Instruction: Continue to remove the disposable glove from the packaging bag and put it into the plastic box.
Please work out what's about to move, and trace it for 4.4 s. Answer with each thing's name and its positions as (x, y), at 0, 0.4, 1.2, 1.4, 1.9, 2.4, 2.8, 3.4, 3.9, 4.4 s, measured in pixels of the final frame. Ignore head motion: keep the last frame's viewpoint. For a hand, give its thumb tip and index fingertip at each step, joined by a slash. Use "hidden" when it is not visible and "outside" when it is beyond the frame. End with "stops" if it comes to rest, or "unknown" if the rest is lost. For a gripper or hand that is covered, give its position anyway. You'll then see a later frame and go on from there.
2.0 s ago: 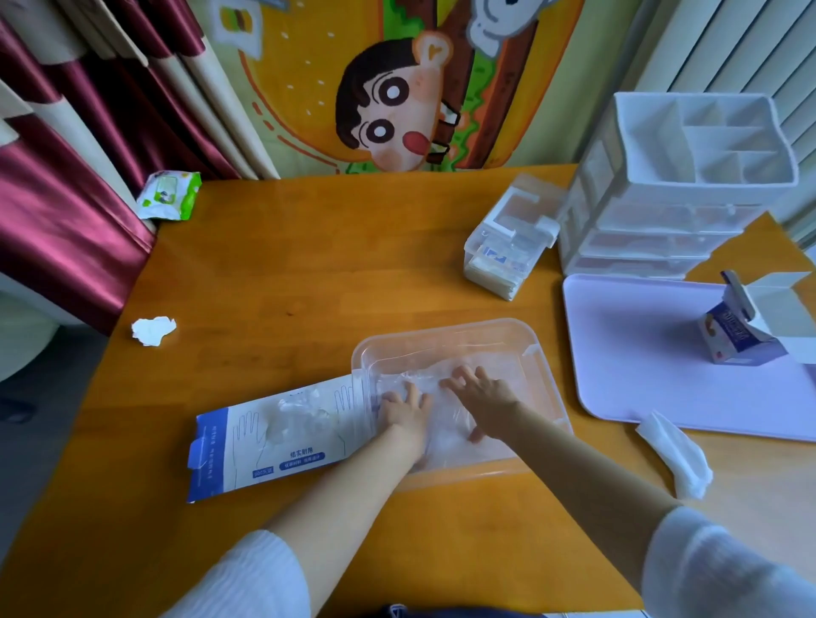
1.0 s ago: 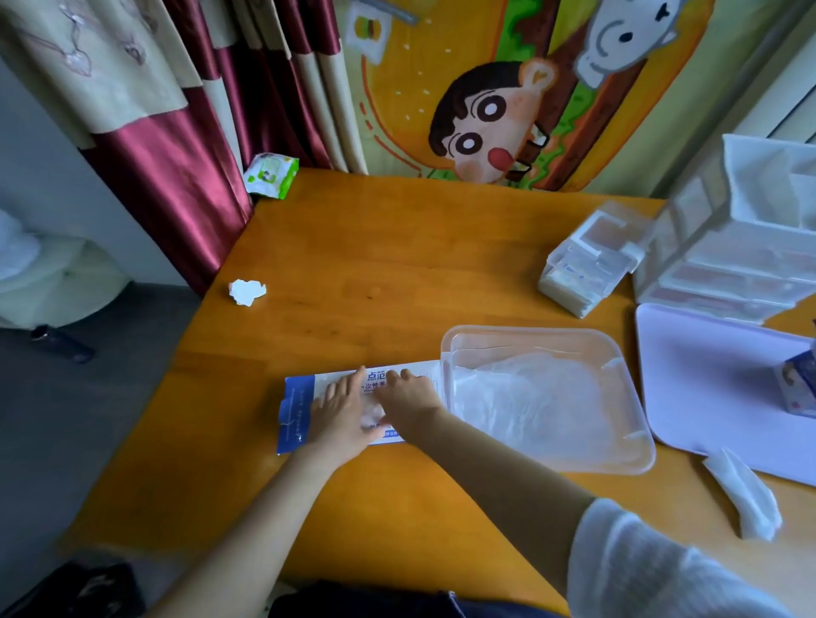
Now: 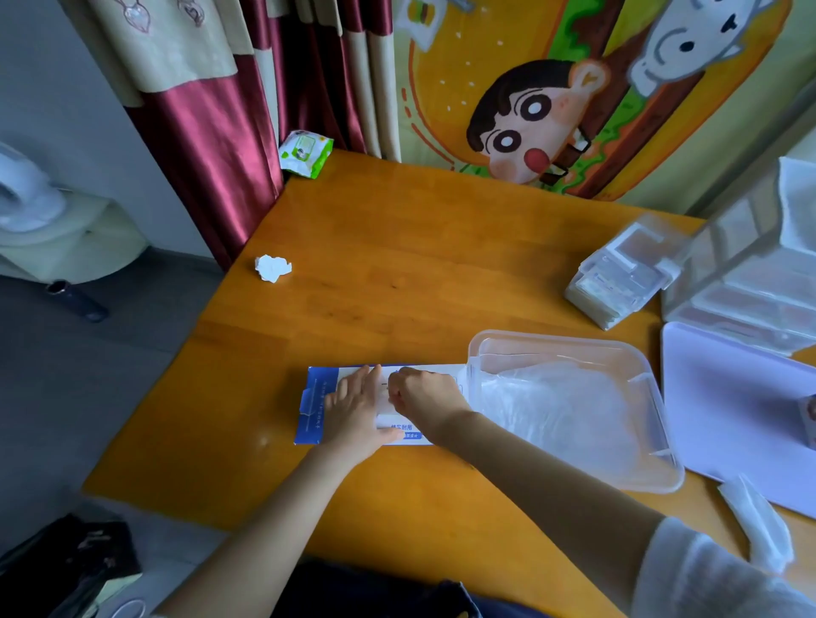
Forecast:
blue and white glove package: (384, 405) (386, 408) (390, 414) (389, 415) (406, 408) stops
clear disposable glove: (388, 398) (396, 394) (428, 376) (443, 343) (497, 351) (491, 378) (503, 378) (528, 366) (512, 373) (535, 386)
clear disposable glove: hidden hidden hidden (427, 369) (485, 381) (467, 396) (464, 397) (399, 450) (403, 432) (402, 425)
left hand: (403, 419)/(374, 356) (404, 423)/(377, 362) (406, 432)/(375, 370) (405, 434)/(375, 373) (446, 322)/(442, 286) (508, 355)/(476, 363) (507, 354)/(485, 347) (396, 398)/(418, 390) (412, 450)/(416, 390) (496, 337)/(486, 311)
right hand: (398, 386)/(397, 389) (409, 375)/(411, 371) (466, 334)/(463, 342) (502, 289)/(506, 303) (530, 312)/(527, 314) (537, 353)/(550, 327) (502, 352)/(522, 331) (560, 338)/(566, 335) (541, 348)/(546, 345) (560, 350)/(566, 334)

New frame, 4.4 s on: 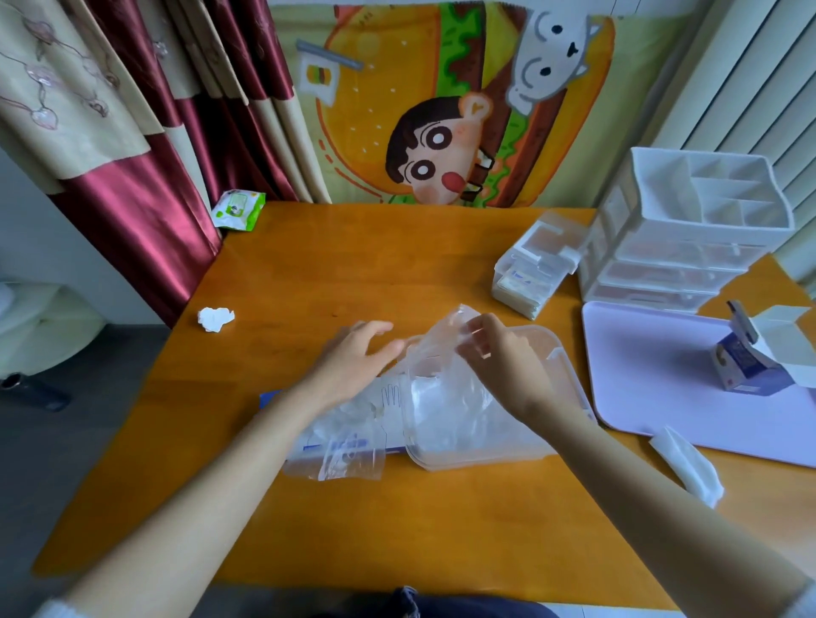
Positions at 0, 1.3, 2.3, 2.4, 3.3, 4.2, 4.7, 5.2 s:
blue and white glove package: (342, 423) (342, 423) (342, 423) (342, 423) (342, 423) (342, 423) (342, 423) (319, 418)
clear disposable glove: (446, 376) (467, 374) (542, 287) (551, 288) (484, 384) (476, 399) stops
clear disposable glove: (342, 443) (342, 443) (342, 443) (342, 443) (342, 443) (342, 443) (336, 436) (362, 417)
left hand: (402, 339)/(396, 318) (403, 324)/(398, 318) (455, 273)/(459, 276) (436, 321)/(448, 324) (445, 397)/(459, 379) (440, 379)/(452, 361) (312, 430)/(324, 393) (333, 434)/(326, 397)
right hand: (460, 339)/(466, 326) (471, 321)/(474, 327) (584, 285)/(571, 278) (557, 343)/(539, 335) (490, 396)/(479, 381) (476, 377)/(462, 361) (361, 424)/(345, 379) (387, 372)/(374, 360)

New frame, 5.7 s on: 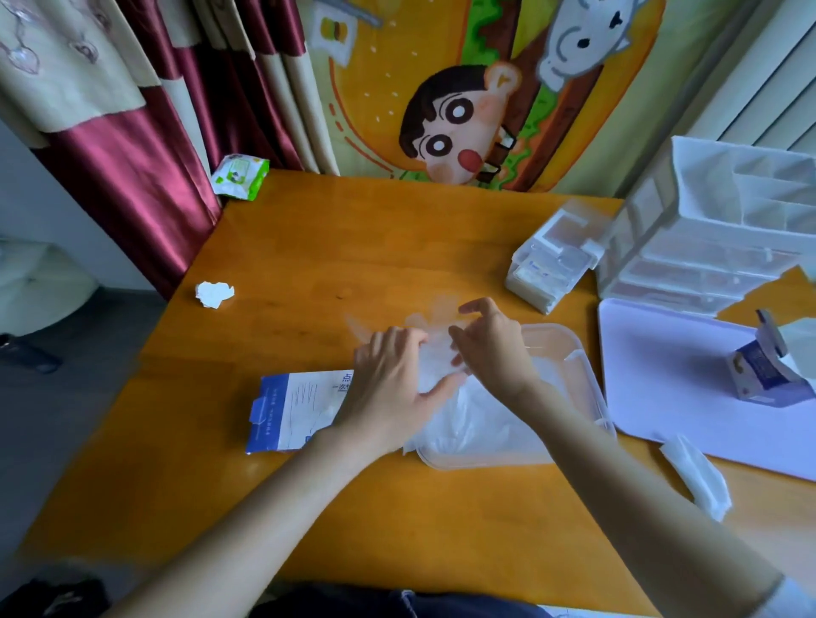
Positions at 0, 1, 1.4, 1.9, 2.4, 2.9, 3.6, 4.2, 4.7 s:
clear disposable glove: (431, 363) (529, 296) (525, 330) (493, 368) (500, 373) (506, 382) (493, 373) (494, 394) (489, 404)
left hand: (463, 375)/(430, 342) (485, 253)/(486, 258) (456, 376)/(472, 379) (443, 408)/(456, 405) (490, 408)/(495, 387) (500, 369)/(502, 374) (442, 395)/(464, 403) (459, 399)/(474, 372) (441, 440)/(466, 389)
right hand: (455, 326)/(458, 310) (559, 268)/(562, 261) (579, 378)/(546, 379) (521, 417)/(483, 405) (502, 408)/(486, 395) (514, 399)/(505, 381) (527, 401)/(502, 399) (499, 399)/(484, 375) (510, 431)/(496, 370)

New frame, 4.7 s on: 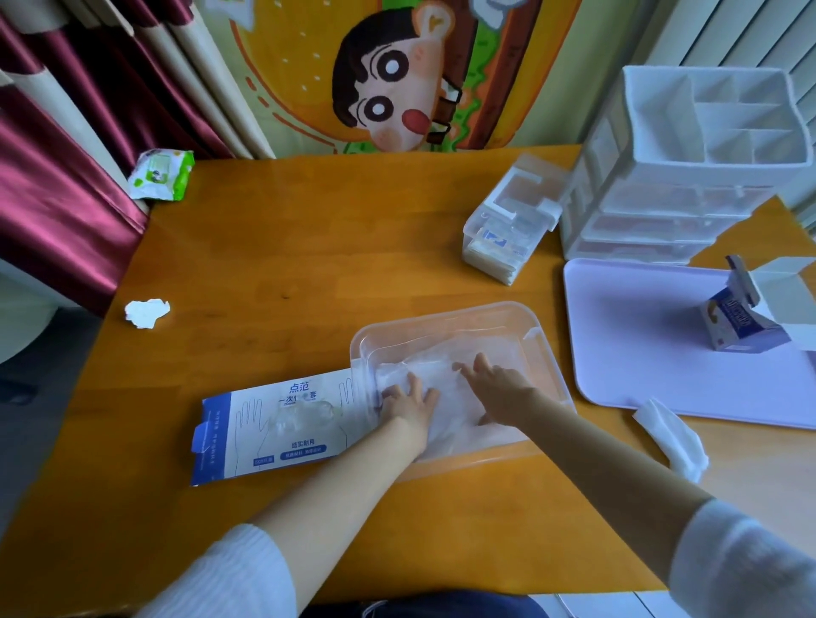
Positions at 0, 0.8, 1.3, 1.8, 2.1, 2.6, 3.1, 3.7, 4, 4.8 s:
clear disposable glove: (453, 392) (437, 404) (437, 404) (437, 404) (437, 404) (437, 404) hidden hidden hidden hidden
clear disposable glove: hidden (297, 416) (289, 422) (298, 391) (335, 347) (344, 367) (364, 411) (383, 412) (421, 390) (444, 365)
left hand: (406, 437)/(429, 378) (306, 440)/(279, 389) (308, 443)/(278, 392) (311, 447)/(279, 396) (297, 402)/(283, 371) (355, 342)/(359, 345) (350, 359)/(359, 382) (338, 318)/(345, 324) (392, 301)/(385, 286) (397, 399)/(414, 398)
right hand: (476, 418)/(457, 355) (312, 412)/(306, 376) (308, 397)/(304, 396) (346, 323)/(339, 328) (384, 286)/(387, 278) (378, 314)/(392, 272) (403, 296)/(408, 317) (417, 368)/(426, 358) (449, 331)/(456, 325) (476, 385)/(451, 391)

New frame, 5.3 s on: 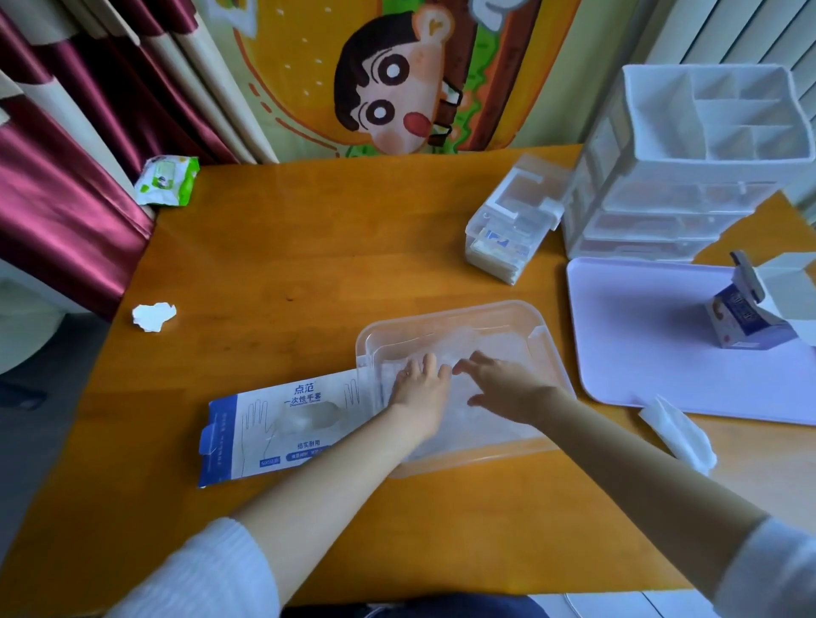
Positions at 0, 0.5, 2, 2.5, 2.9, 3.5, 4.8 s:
clear disposable glove: (459, 389) (457, 392) (420, 413) (420, 413) (420, 413) (420, 413) hidden
clear disposable glove: hidden hidden (266, 428) (271, 428) (258, 391) (326, 415) (452, 430)
left hand: (422, 399)/(438, 363) (412, 425)/(432, 370) (310, 443)/(286, 389) (312, 443)/(286, 389) (314, 447)/(285, 394) (359, 357)/(347, 336) (401, 343)/(399, 342)
right hand: (467, 396)/(453, 365) (484, 418)/(465, 355) (322, 410)/(310, 406) (324, 401)/(316, 403) (324, 306)/(328, 308) (337, 354)/(341, 346) (459, 368)/(446, 343)

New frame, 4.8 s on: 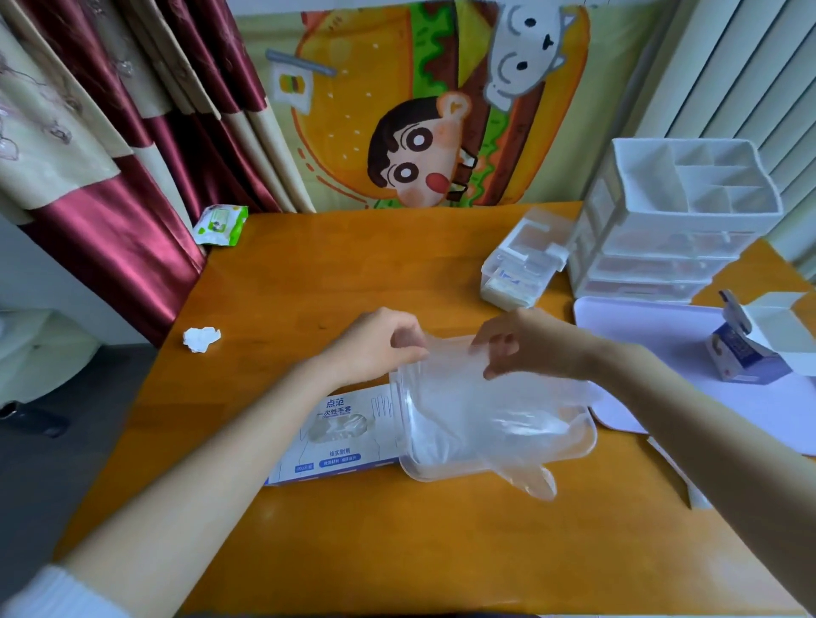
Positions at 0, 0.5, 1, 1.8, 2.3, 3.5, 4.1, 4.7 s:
clear disposable glove: (478, 408) (478, 317) (470, 388) (475, 410) (460, 406) stops
left hand: (430, 352)/(427, 352) (438, 367)/(431, 365) (431, 416)/(453, 413) (432, 445)/(459, 393) (435, 377)/(442, 365) (333, 458)/(323, 408) (336, 461)/(308, 409) (339, 448)/(318, 401)
right hand: (479, 375)/(468, 354) (527, 336)/(505, 335) (498, 423)/(471, 410) (505, 447)/(476, 380) (475, 386)/(472, 374) (350, 403)/(341, 403) (352, 404)/(345, 404) (354, 465)/(340, 446)

